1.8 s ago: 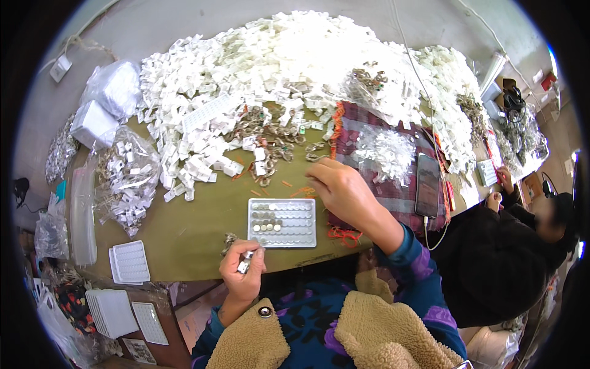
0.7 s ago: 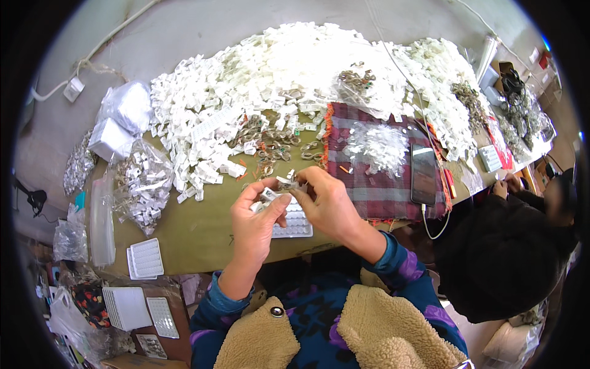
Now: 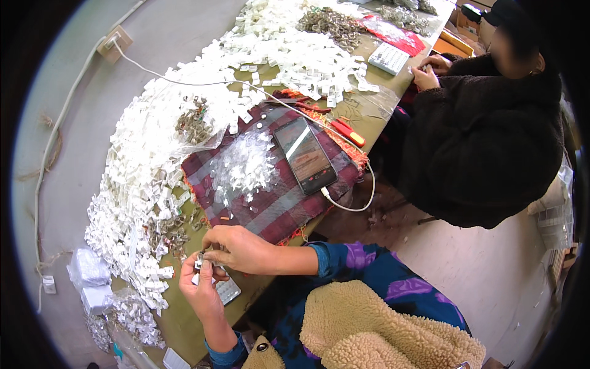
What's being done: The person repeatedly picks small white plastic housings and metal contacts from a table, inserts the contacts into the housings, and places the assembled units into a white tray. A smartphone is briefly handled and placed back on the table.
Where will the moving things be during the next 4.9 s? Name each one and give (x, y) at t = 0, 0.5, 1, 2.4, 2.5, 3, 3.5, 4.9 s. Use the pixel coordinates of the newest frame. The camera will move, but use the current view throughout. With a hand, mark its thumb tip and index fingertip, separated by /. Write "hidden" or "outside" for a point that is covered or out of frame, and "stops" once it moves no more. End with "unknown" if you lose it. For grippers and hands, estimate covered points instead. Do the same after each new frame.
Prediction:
white plastic housings: (198, 269) (203, 267) (208, 277) (201, 311) (202, 313) (208, 321) (212, 316) (213, 331)
coiled wire bundle with small circuit board: hidden hidden hidden (228, 330) (222, 332) (223, 338) (231, 340) (215, 308)
left hand: (205, 261)/(202, 253) (204, 255)/(202, 248) (214, 262)/(207, 259) (197, 309)/(205, 303) (193, 313)/(201, 305) (208, 322)/(206, 308) (212, 320)/(215, 308) (211, 336)/(217, 322)
right hand: (208, 256)/(209, 248) (212, 253)/(207, 243) (212, 255)/(211, 246) (224, 324)/(222, 312) (218, 324)/(217, 313) (215, 326)/(214, 324) (219, 336)/(213, 334) (206, 297)/(206, 294)

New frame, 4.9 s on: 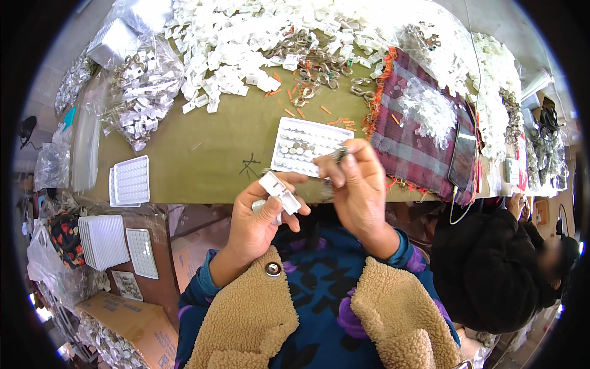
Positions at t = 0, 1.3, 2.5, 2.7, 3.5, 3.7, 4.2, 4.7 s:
white plastic housings: (277, 194) (270, 188) (266, 188) (269, 189) (263, 210) (260, 210) (276, 192) (279, 195)
coiled wire bundle with small circuit board: (333, 175) (289, 202) (262, 171) (260, 173) (236, 184) (237, 182) (265, 179) (275, 188)
left hand: (276, 197)/(291, 188) (276, 198)/(284, 185) (274, 197)/(279, 184) (280, 201)/(283, 187) (287, 211)/(272, 200) (283, 212)/(271, 199) (272, 195)/(281, 190) (273, 201)/(278, 197)
right hand: (341, 157)/(340, 153) (293, 200)/(291, 198) (288, 212)/(284, 191) (293, 208)/(289, 193) (300, 204)/(301, 201) (295, 207)/(299, 207) (299, 205)/(299, 198) (297, 211)/(293, 202)

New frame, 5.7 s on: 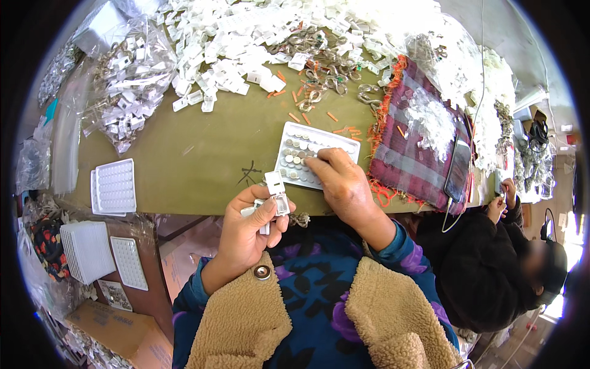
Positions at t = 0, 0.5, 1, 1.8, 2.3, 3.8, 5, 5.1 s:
white plastic housings: (276, 195) (280, 199) (267, 198) (273, 191) (265, 196) (274, 216) (301, 213) (297, 212)
coiled wire bundle with small circuit board: (300, 220) (270, 188) hidden hidden hidden hidden hidden hidden
silver button cell batteries: (305, 161) (287, 210) (275, 209) hidden hidden hidden hidden hidden
left hand: (268, 200)/(275, 195) (274, 208)/(279, 199) (274, 210)/(278, 203) (271, 200)/(276, 190) (267, 201)/(268, 195) (263, 208)/(281, 209) (295, 205)/(303, 199) (291, 206)/(300, 196)
right hand: (320, 173)/(310, 159) (298, 214)/(289, 208) (296, 218)/(288, 203) (303, 190)/(303, 182) (281, 206)/(280, 197) (288, 231)/(289, 222) (410, 146)/(409, 147) (383, 156)/(381, 153)

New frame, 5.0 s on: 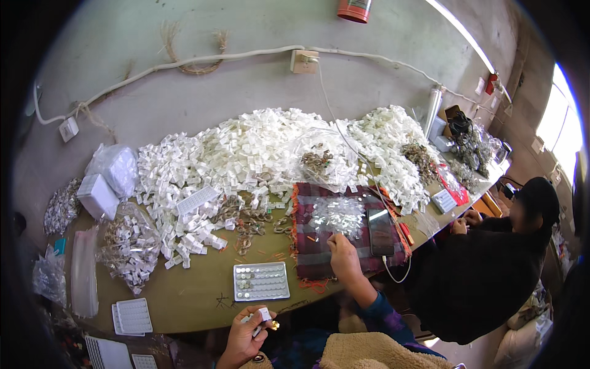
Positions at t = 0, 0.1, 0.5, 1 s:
white plastic housings: (263, 316) (259, 316) (247, 321) (255, 324)
left hand: (256, 312)/(262, 307) (253, 313)/(258, 306) (241, 320)/(246, 314) (250, 320)/(255, 315)
right hand: (327, 243)/(328, 244) (304, 260)/(302, 259) (263, 316)/(248, 308) (272, 319)/(254, 315)

